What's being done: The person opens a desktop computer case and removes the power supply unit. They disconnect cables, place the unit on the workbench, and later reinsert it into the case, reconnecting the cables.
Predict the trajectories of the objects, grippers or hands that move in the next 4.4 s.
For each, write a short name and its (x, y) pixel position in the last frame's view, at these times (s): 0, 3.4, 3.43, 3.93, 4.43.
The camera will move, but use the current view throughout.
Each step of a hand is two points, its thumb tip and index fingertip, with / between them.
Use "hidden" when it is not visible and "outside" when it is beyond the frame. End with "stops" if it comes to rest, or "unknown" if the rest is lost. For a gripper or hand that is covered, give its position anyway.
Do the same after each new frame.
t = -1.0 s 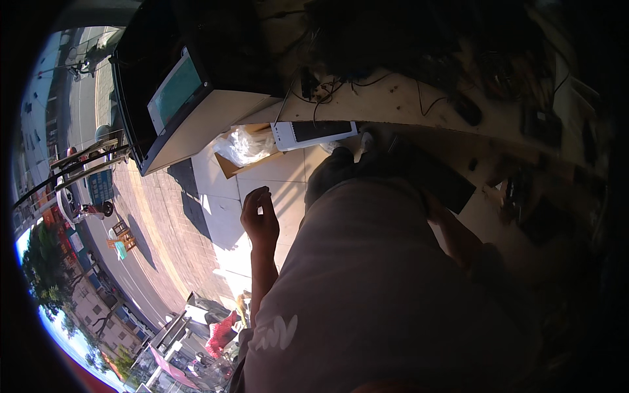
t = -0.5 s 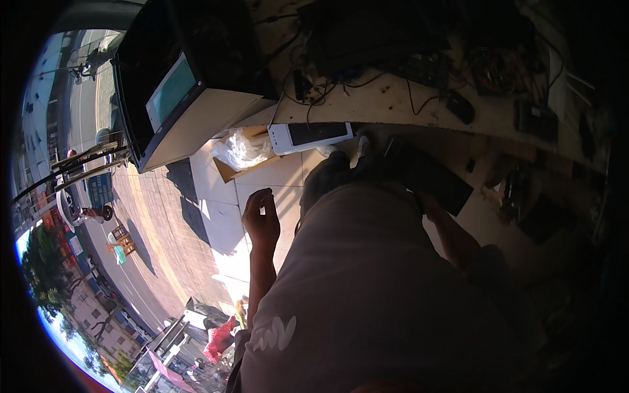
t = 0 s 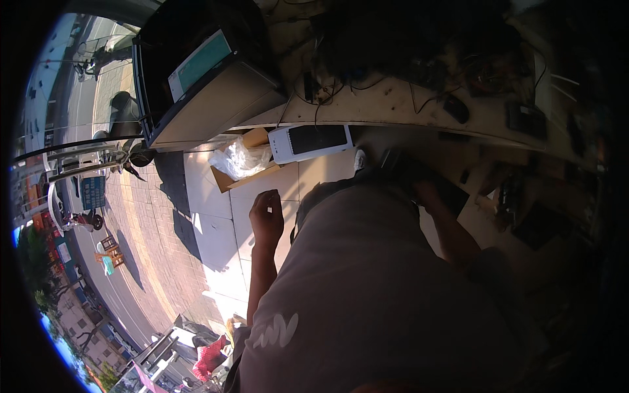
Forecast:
left hand: (275, 196)/(275, 191) (279, 256)/(281, 256) (280, 256)/(282, 256) (281, 258)/(283, 258) (282, 260)/(285, 260)

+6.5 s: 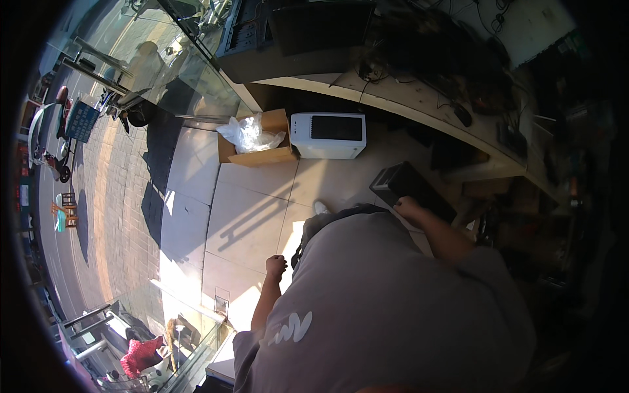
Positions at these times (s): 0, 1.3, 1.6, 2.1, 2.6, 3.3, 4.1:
open black computer case: (322, 25) (322, 25) (322, 25) outside outside outside outside
flat black panel: (423, 54) (423, 54) (423, 54) (423, 54) (423, 54) (413, 38) (418, 56)
left hand: (283, 256)/(286, 258) (290, 76)/(290, 65) (303, 27)/(304, 11) (298, 29)/(302, 14) (295, 23)/(297, 16) (285, 21)/(285, 19) (276, 20)/(274, 21)
right hand: (393, 208)/(397, 207) (381, 65)/(377, 66) (383, 42)/(379, 42) (380, 32)/(377, 35) (373, 46)/(367, 35) (400, 68)/(399, 58) (448, 79)/(446, 81)

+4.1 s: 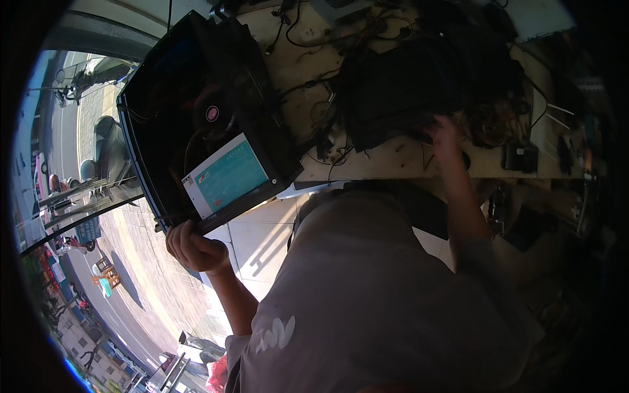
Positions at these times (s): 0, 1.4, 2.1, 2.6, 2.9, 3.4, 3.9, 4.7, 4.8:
open black computer case: (206, 123) (197, 128) (198, 126) (197, 130) (196, 132) (197, 131) (196, 123) (194, 130) (196, 132)
flat black panel: (398, 93) (484, 55) stops
black power cable: (319, 136) (338, 102) (344, 66) (347, 74) stops
left hand: (189, 235)/(186, 219) (190, 249)/(188, 231) (192, 247)/(188, 231) (186, 249)/(184, 232) (185, 251)/(183, 232) (184, 253)/(182, 235) (189, 245)/(185, 232) (185, 243)/(185, 230) (193, 246)/(186, 232)
right hand: (443, 113)/(440, 110) (352, 49)/(348, 41) outside outside (422, 41)/(425, 27) (403, 69)/(401, 66) (382, 96)/(378, 92) (429, 66)/(422, 61) (434, 57)/(429, 52)

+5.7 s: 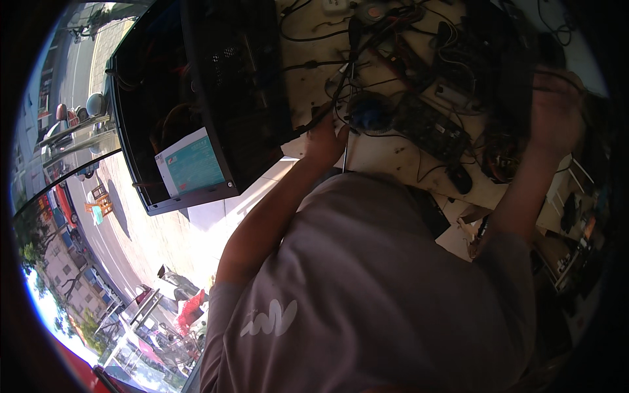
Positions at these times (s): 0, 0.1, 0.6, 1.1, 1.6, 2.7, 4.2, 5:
flat black panel: (516, 84) (516, 84) (516, 84) (516, 84) (516, 84) (516, 84) (516, 84) (534, 89)
black power cable: (332, 101) (334, 100) (341, 91) (340, 95) (347, 81) (340, 85) stops
left hand: (346, 128)/(332, 108) (350, 130)/(340, 107) (426, 161)/(434, 149) (357, 125)/(344, 108) (356, 126)/(344, 109) (334, 179)/(336, 166) (128, 170)/(130, 164) (122, 176)/(125, 172)
right hand: (577, 91)/(571, 77) (585, 107)/(580, 94) (453, 110)/(436, 113) (391, 89)/(380, 95) (440, 119)/(416, 121) (357, 170)/(348, 157) (260, 57)/(260, 54) (516, 97)/(505, 98)

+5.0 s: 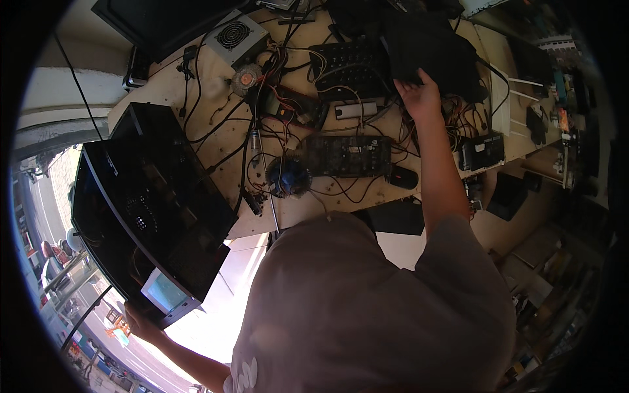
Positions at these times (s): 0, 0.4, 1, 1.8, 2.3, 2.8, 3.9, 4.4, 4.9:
open black computer case: (143, 226) (141, 226) (140, 224) (143, 223) (139, 216) (139, 230) (144, 251) stops
flat black panel: (430, 51) (432, 37) (443, 44) (443, 44) (443, 44) (443, 44) hidden hidden hidden
left hand: (125, 304)/(126, 299) (124, 303)/(125, 299) (124, 304)/(125, 300) (125, 304)/(126, 300) (127, 299)/(130, 293) (128, 305)/(123, 299) (199, 302)/(172, 294) stops
right hand: (420, 68)/(413, 73) (432, 58)/(425, 57) (398, 85)/(403, 77) (410, 85)/(416, 66) (397, 72)/(391, 64) (388, 391)/outside (167, 285)/(142, 291) (157, 283)/(136, 290) (162, 276)/(138, 285)

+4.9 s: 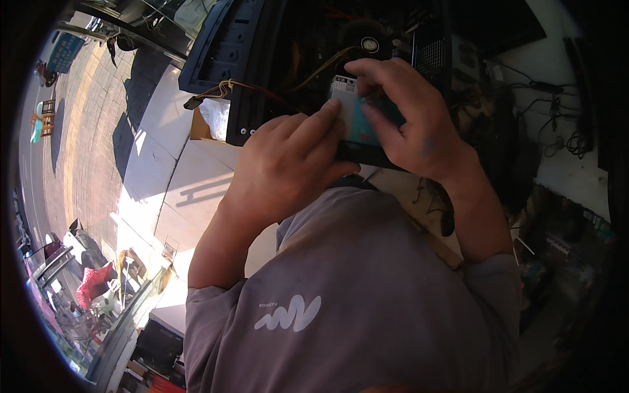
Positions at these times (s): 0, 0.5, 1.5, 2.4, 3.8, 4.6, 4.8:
left hand: (349, 168)/(336, 124) (338, 165)/(331, 124) (343, 164)/(329, 122) (343, 170)/(333, 128) (357, 169)/(348, 92) (350, 163)/(343, 85) (348, 160)/(344, 85)
right hand: (370, 101)/(352, 65) (374, 90)/(369, 87) (370, 95)/(369, 90) (378, 106)/(380, 97) (430, 129)/(435, 116) (428, 119)/(430, 114) (427, 118)/(431, 114)

